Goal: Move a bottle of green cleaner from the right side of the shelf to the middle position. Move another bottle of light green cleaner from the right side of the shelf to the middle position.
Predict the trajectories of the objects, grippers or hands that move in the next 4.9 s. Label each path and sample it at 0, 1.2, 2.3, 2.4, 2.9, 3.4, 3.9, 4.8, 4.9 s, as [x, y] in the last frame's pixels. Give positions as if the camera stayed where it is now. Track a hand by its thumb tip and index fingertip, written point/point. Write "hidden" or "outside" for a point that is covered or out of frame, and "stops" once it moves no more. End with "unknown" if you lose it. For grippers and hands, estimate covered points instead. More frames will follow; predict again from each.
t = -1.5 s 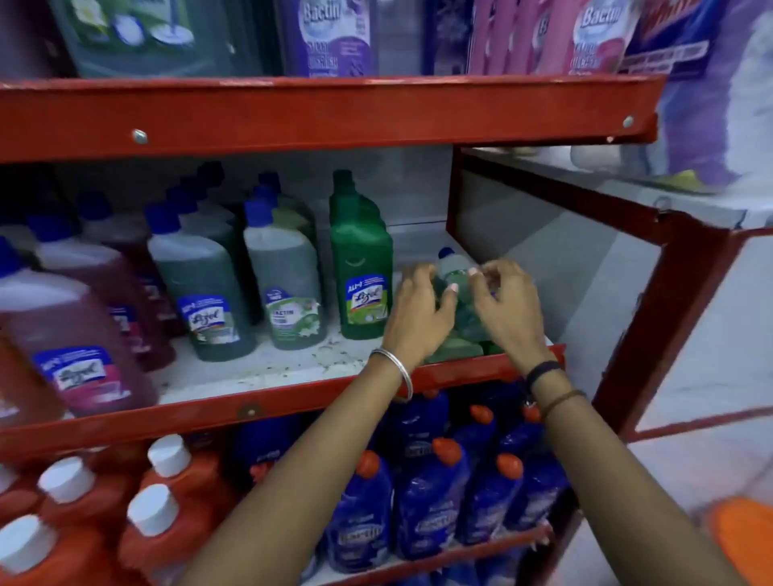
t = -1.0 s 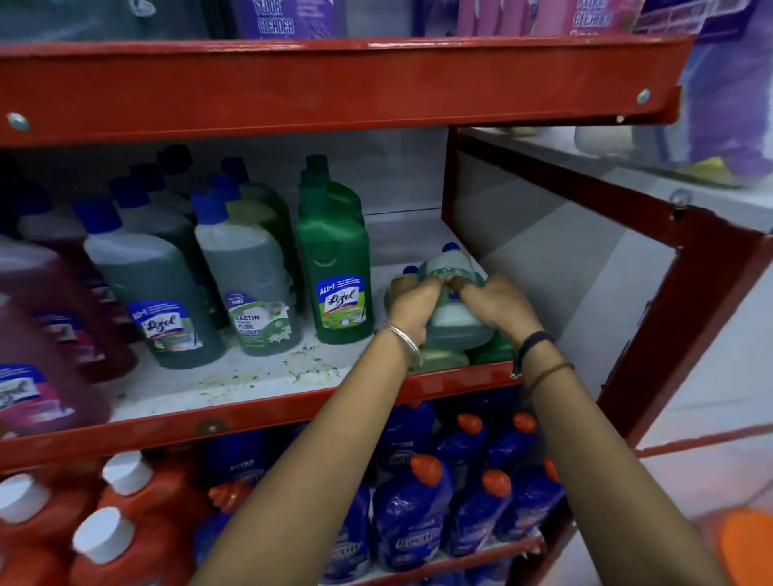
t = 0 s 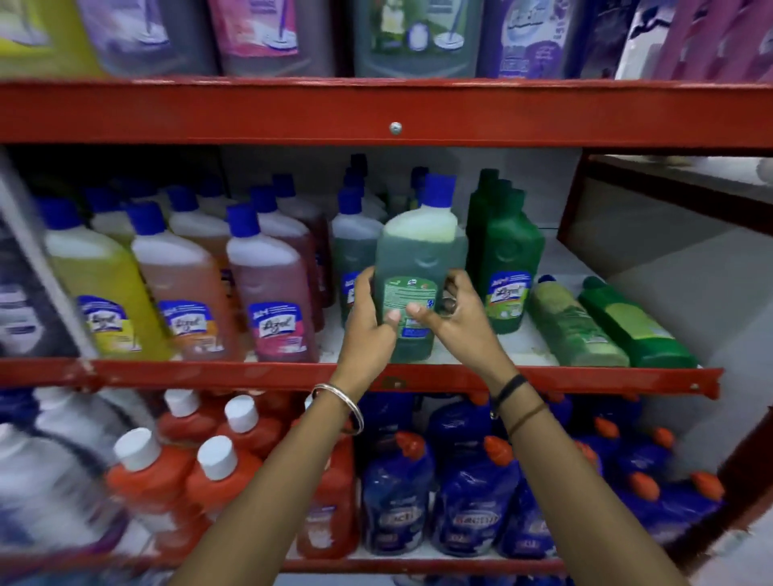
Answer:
grey-green Lizol bottle with blue cap: [417, 275] [363, 281] [355, 286] stops
light green Bactin bottle with blue cap: [575, 325] [575, 325] [570, 312] [574, 313] [578, 295] [456, 271] [441, 285] stops
left hand: [397, 315]/[386, 268] [360, 343]/[329, 297] [572, 329]/[556, 330] [579, 316]/[562, 323] [570, 313]/[562, 298] [445, 317]/[427, 281] [434, 329]/[415, 298] [418, 341]/[405, 292] [417, 351]/[408, 299]
right hand: [407, 306]/[428, 275] [365, 310]/[381, 295] [593, 319]/[603, 326] [599, 310]/[600, 314] [587, 305]/[580, 303] [466, 303]/[468, 275] [453, 316]/[467, 300] [448, 317]/[446, 290] [451, 316]/[448, 287]

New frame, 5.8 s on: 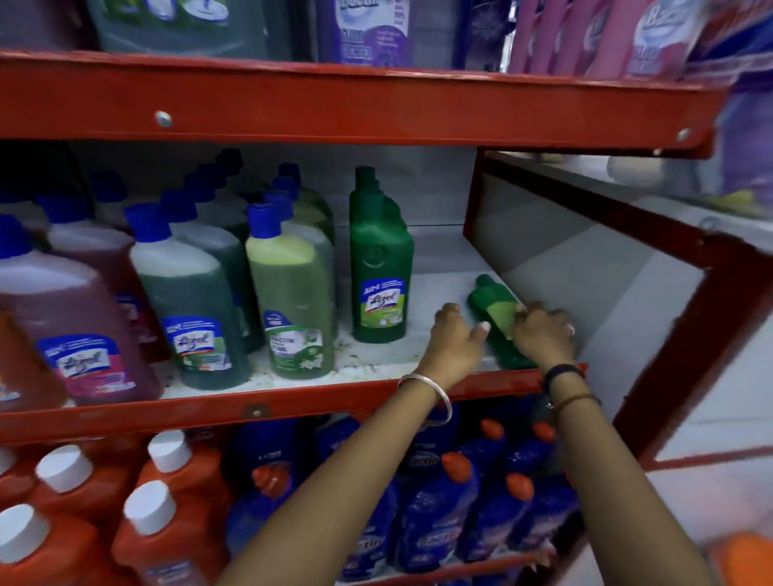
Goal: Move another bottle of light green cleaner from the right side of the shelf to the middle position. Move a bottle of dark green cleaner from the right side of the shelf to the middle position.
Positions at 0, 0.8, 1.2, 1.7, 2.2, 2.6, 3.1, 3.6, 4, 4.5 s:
dark green Lizol bottle with green cap: [507, 321] [454, 279] [387, 296] [381, 295] [387, 295] [386, 299] [384, 305] stops
left hand: [483, 329]/[462, 324] [439, 331]/[421, 289] [375, 353]/[352, 317] [363, 375]/[378, 350] [356, 366]/[350, 315] [358, 370]/[345, 299] [321, 379]/[313, 320] [274, 389]/[246, 303] [268, 413]/[232, 324] [197, 387]/[145, 322]
right hand: [520, 313]/[533, 319] [456, 301]/[468, 284] [390, 328]/[408, 305] [364, 329]/[382, 310] [407, 315]/[402, 296] [415, 311]/[396, 309] [425, 337]/[423, 326] [315, 367]/[327, 304] [325, 377]/[330, 318] [214, 383]/[228, 329]

